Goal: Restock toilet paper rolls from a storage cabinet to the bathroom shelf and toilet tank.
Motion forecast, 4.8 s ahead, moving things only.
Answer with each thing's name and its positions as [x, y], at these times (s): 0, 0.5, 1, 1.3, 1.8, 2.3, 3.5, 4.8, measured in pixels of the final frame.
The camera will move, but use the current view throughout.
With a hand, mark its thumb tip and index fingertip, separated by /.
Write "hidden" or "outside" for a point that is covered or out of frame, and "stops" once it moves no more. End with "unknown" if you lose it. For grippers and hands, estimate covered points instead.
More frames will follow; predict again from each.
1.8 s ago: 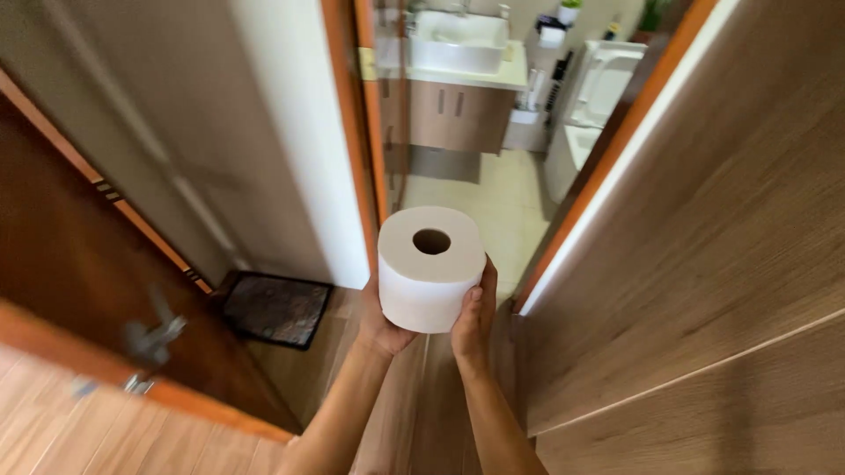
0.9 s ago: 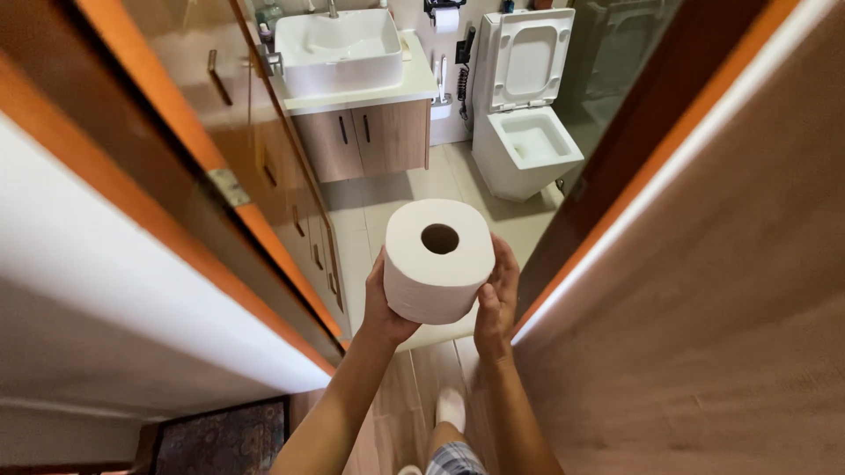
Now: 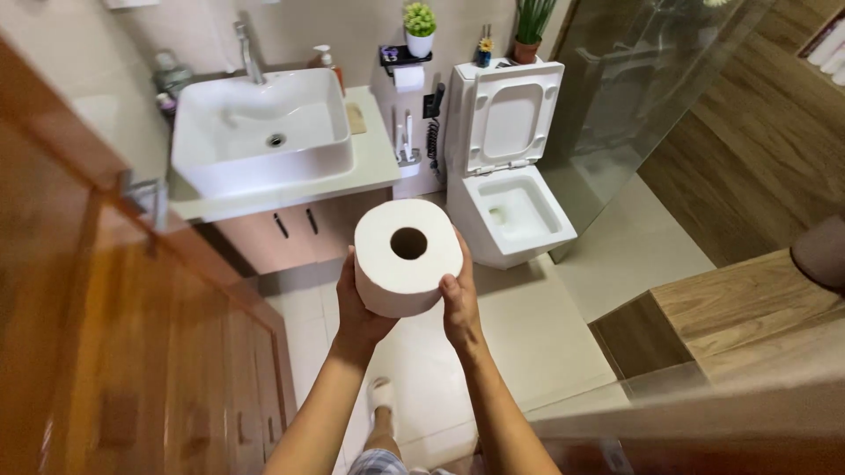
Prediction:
white toilet paper roll: [407, 257] [421, 122] [436, 61] [403, 72] [382, 123] [364, 130] stops
bushy yellow-green plant in white pot: [419, 28] [419, 28] [419, 28] [419, 28] [419, 28] [419, 28] [404, 27] [382, 13]
reed diffuser with yellow flower: [485, 49] [485, 49] [485, 49] [485, 49] [485, 49] [485, 49] [472, 39] [428, 19]
left hand: [349, 248]/[390, 237] [385, 128]/[410, 124] [402, 72]/[417, 79] [384, 69]/[383, 86] [383, 118]/[370, 121] [399, 95]/[395, 89] [423, 36]/[391, 31] [401, 25]/[378, 21]
right hand: [446, 279]/[454, 231] [448, 120]/[454, 115] [456, 51]/[458, 52] [415, 55]/[417, 59] [386, 117]/[391, 117] [409, 105]/[411, 102] [464, 54]/[474, 45] [414, 70]/[416, 73]

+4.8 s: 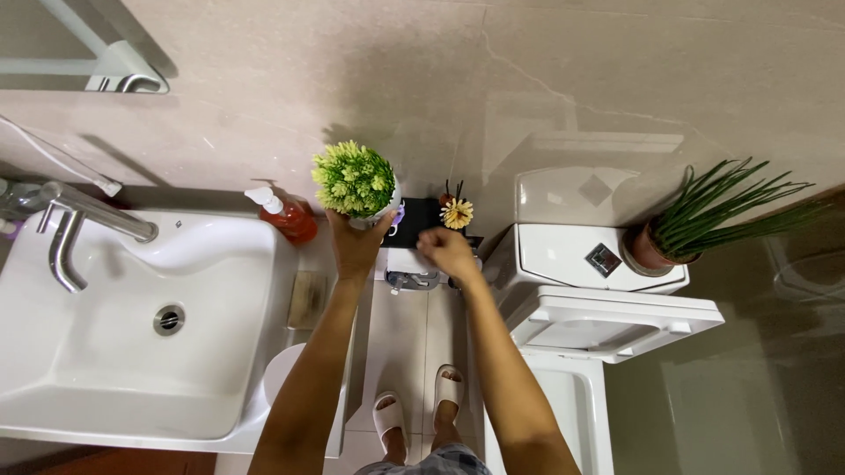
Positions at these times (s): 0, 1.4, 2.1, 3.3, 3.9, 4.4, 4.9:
bushy yellow-green plant in white pot: [357, 185] [404, 196] [408, 205] stops
white toilet lid and seat: [610, 326] [610, 326] [596, 321] [557, 437] [551, 433] stops
left hand: [393, 212]/[350, 191] [423, 232]/[391, 205] [524, 293]/[520, 273] [536, 467]/[520, 458] [635, 313]/[625, 285] [626, 223]/[618, 247] [632, 234]/[622, 247]
right hand: [420, 246]/[425, 243] [443, 258]/[444, 255] [554, 267]/[555, 271] outside [670, 335]/[692, 326] [717, 246]/[689, 239] [694, 259]/[677, 250]

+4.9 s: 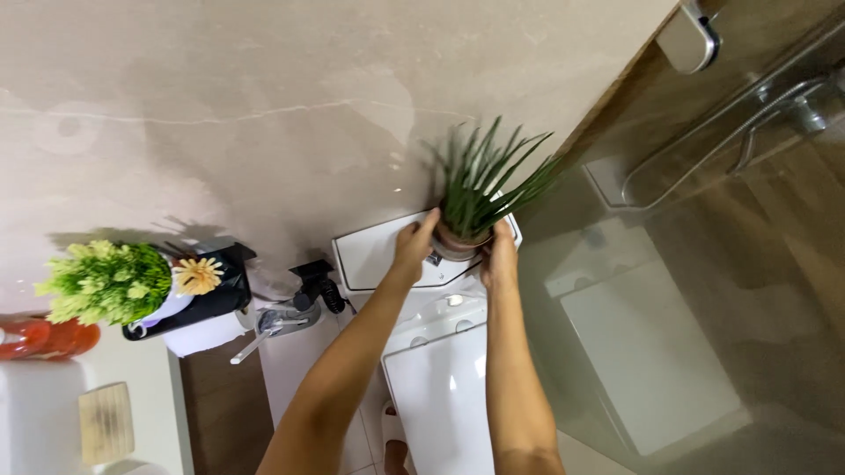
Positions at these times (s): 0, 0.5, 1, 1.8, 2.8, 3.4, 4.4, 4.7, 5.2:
white toilet paper roll: outside outside outside outside [195, 421] [442, 280] [485, 207] [496, 203] [496, 203]
spiky green plant in terracotta pot: [471, 202] [363, 229] [357, 229] stops
left hand: [435, 210]/[438, 224] [336, 237]/[342, 250] [333, 237]/[344, 246] [265, 305]/[292, 294] [48, 468]/[135, 440] [386, 288]/[402, 287] [443, 218]/[445, 225] [443, 260]/[446, 261] [364, 288]/[369, 291]
right hand: [498, 215]/[485, 210] [401, 229]/[392, 230] [396, 230]/[399, 227] [335, 304]/[328, 304] [163, 466]/[201, 411] [449, 311]/[480, 290] [500, 194]/[526, 187] [477, 181]/[480, 180] [417, 209]/[417, 214]

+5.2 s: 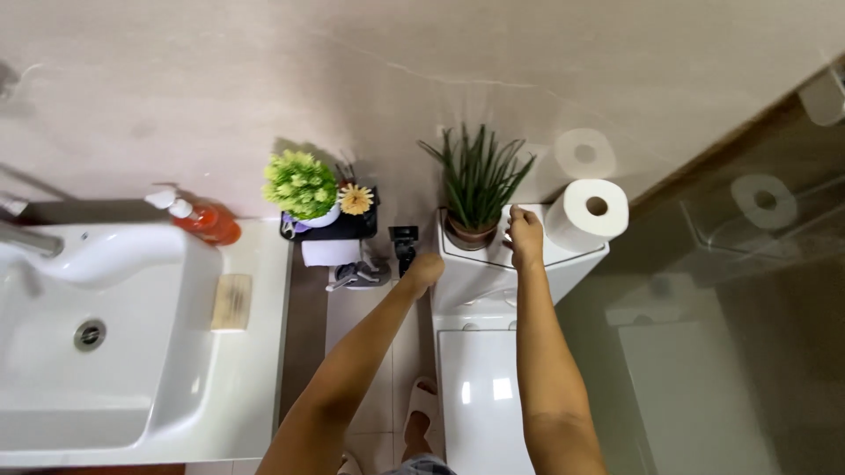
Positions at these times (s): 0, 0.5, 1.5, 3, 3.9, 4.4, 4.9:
spiky green plant in terracotta pot: [473, 195] [470, 196] [341, 295] [205, 228] [199, 235] stops
left hand: [442, 264]/[446, 268] [435, 210]/[440, 221] [326, 289]/[336, 282] [204, 242]/[222, 242] [253, 311]/[233, 281] [286, 293]/[284, 267] outside
right hand: [513, 204]/[510, 210] [495, 210]/[488, 209] [400, 276]/[382, 283] [264, 226]/[262, 226] [285, 256]/[282, 260] [346, 275]/[347, 272] outside

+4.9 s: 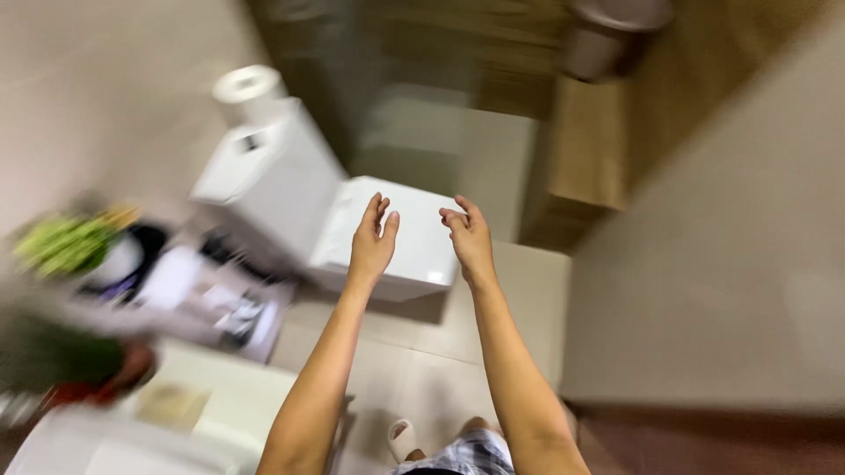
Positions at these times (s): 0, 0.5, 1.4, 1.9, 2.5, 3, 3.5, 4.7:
left hand: [394, 215]/[377, 195] [753, 330]/[755, 325] outside outside outside outside outside outside
right hand: [449, 215]/[457, 199] [755, 350]/[759, 328] outside outside outside outside outside outside

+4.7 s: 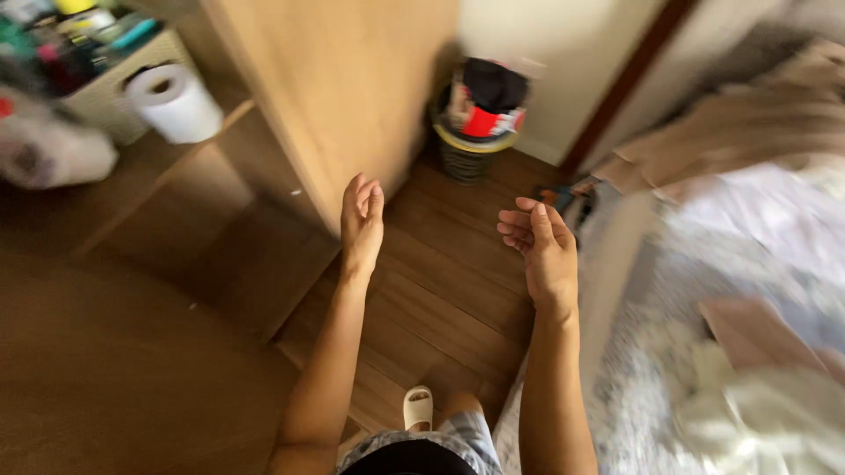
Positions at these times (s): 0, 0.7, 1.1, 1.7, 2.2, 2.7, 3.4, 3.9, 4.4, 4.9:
white toilet paper roll: hidden hidden hidden hidden outside outside outside [178, 301] outside outside
left hand: [376, 190]/[360, 175] [166, 131]/[151, 133] [71, 71]/[50, 65] outside outside outside outside [148, 395]/[138, 366] outside outside
right hand: [541, 207]/[519, 204] [270, 44]/[258, 61] outside outside outside outside outside [193, 211]/[134, 254] outside outside

